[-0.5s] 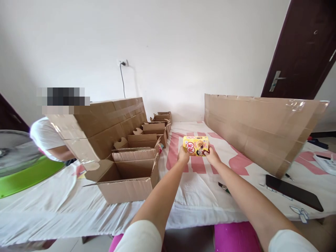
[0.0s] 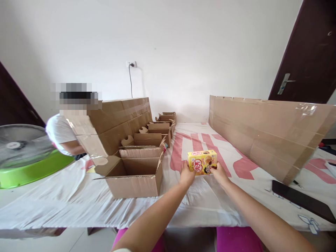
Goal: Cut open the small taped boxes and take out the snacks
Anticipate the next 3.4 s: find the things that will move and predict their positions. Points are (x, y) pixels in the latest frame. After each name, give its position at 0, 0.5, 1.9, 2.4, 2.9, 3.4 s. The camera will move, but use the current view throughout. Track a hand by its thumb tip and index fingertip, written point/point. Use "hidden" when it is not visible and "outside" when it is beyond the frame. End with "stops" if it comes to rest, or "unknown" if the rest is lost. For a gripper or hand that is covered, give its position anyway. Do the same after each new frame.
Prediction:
open small cardboard box: (134, 176) (134, 176) (134, 176) (134, 176) (144, 175) (146, 172)
yellow snack box: (197, 166) (193, 197) hidden (113, 202) (118, 204) hidden

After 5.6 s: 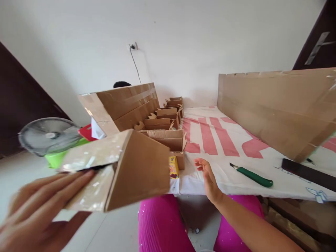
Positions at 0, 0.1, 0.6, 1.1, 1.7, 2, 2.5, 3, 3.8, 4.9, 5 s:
taped small cardboard box: hidden (168, 182) (232, 171) (234, 170) (230, 170) (231, 170) (230, 170) (229, 170) (232, 167) stops
green utility knife: (252, 176) (252, 176) (264, 166) (277, 155) (228, 151) (235, 154) (231, 152) (228, 155) (287, 155) (271, 183) (271, 183)
right hand: (205, 172)/(197, 161) (225, 188)/(210, 165) (259, 181)/(254, 174) (293, 160)/(286, 159) (233, 153)/(231, 148) (243, 159)/(241, 152) (236, 156)/(234, 149) (237, 159)/(234, 152) (295, 159)/(293, 150) (263, 169)/(262, 156) (253, 169)/(253, 154)

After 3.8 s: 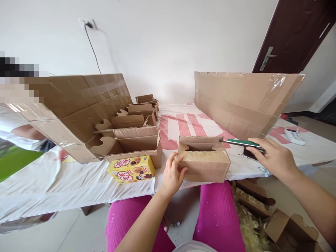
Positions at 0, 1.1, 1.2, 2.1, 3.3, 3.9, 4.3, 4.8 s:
green utility knife: (244, 143) (228, 168) stops
left hand: (184, 167)/(182, 158) (183, 170)/(173, 158) (184, 171)/(175, 160) (179, 171)/(181, 171) (201, 210)/(204, 212) (198, 205)/(203, 206) (198, 204)/(203, 206) (187, 195)/(191, 191)
right hand: (249, 146)/(248, 139) (228, 158)/(227, 147) (220, 159)/(220, 146) (218, 175)/(220, 172) (201, 202)/(207, 208) (267, 171)/(265, 172) (267, 171)/(264, 173) (226, 167)/(230, 155)

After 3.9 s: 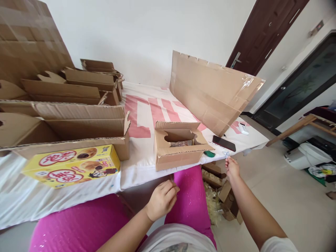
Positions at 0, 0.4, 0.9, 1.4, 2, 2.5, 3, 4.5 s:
taped small cardboard box: (180, 147) (180, 147) (181, 146) (181, 175) (176, 162) (175, 162) (177, 157) (181, 154)
left hand: (175, 192)/(180, 192) (175, 191)/(180, 192) (164, 185)/(170, 181) (159, 191)/(156, 182) (153, 178)/(154, 173) (151, 177)/(151, 171) (151, 177)/(153, 173) (155, 183)/(157, 176)
right hand: (228, 155)/(226, 156) (227, 155)/(225, 157) (203, 153)/(207, 143) (201, 174)/(199, 173) (206, 155)/(200, 149) (185, 160)/(182, 155) (190, 162)/(193, 130) (160, 187)/(156, 159)

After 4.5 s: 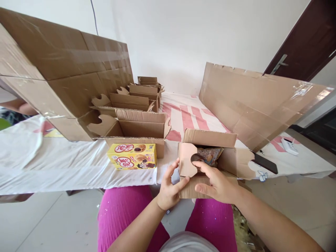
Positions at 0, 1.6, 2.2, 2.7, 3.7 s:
yellow snack box: (132, 156) (132, 156) (132, 156) (132, 156) (127, 150)
taped small cardboard box: (211, 162) (199, 163) (198, 161) (196, 150) (196, 150)
blue and white cartoon snack packet: (209, 156) (250, 143) hidden hidden (233, 155)
left hand: (185, 186)/(189, 179) (171, 180)/(171, 173) (170, 180)/(168, 171) (164, 174)/(161, 168) (131, 156)/(126, 158)
right hand: (194, 191)/(189, 163) (251, 150)/(243, 146) unknown

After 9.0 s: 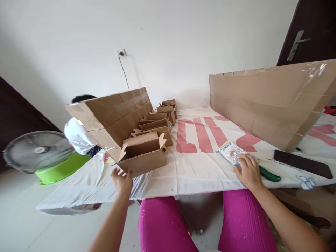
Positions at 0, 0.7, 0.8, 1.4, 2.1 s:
blue and white cartoon snack packet: (235, 155) (216, 168) (217, 168) (202, 134) (200, 165)
left hand: (132, 169)/(120, 168) (197, 171)/(192, 160) (203, 170)/(197, 161) (194, 132)/(191, 132) (196, 166)/(193, 159)
right hand: (234, 164)/(235, 158) (226, 174)/(225, 162) (232, 170)/(236, 159) (212, 131)/(213, 129) (210, 159)/(207, 158)

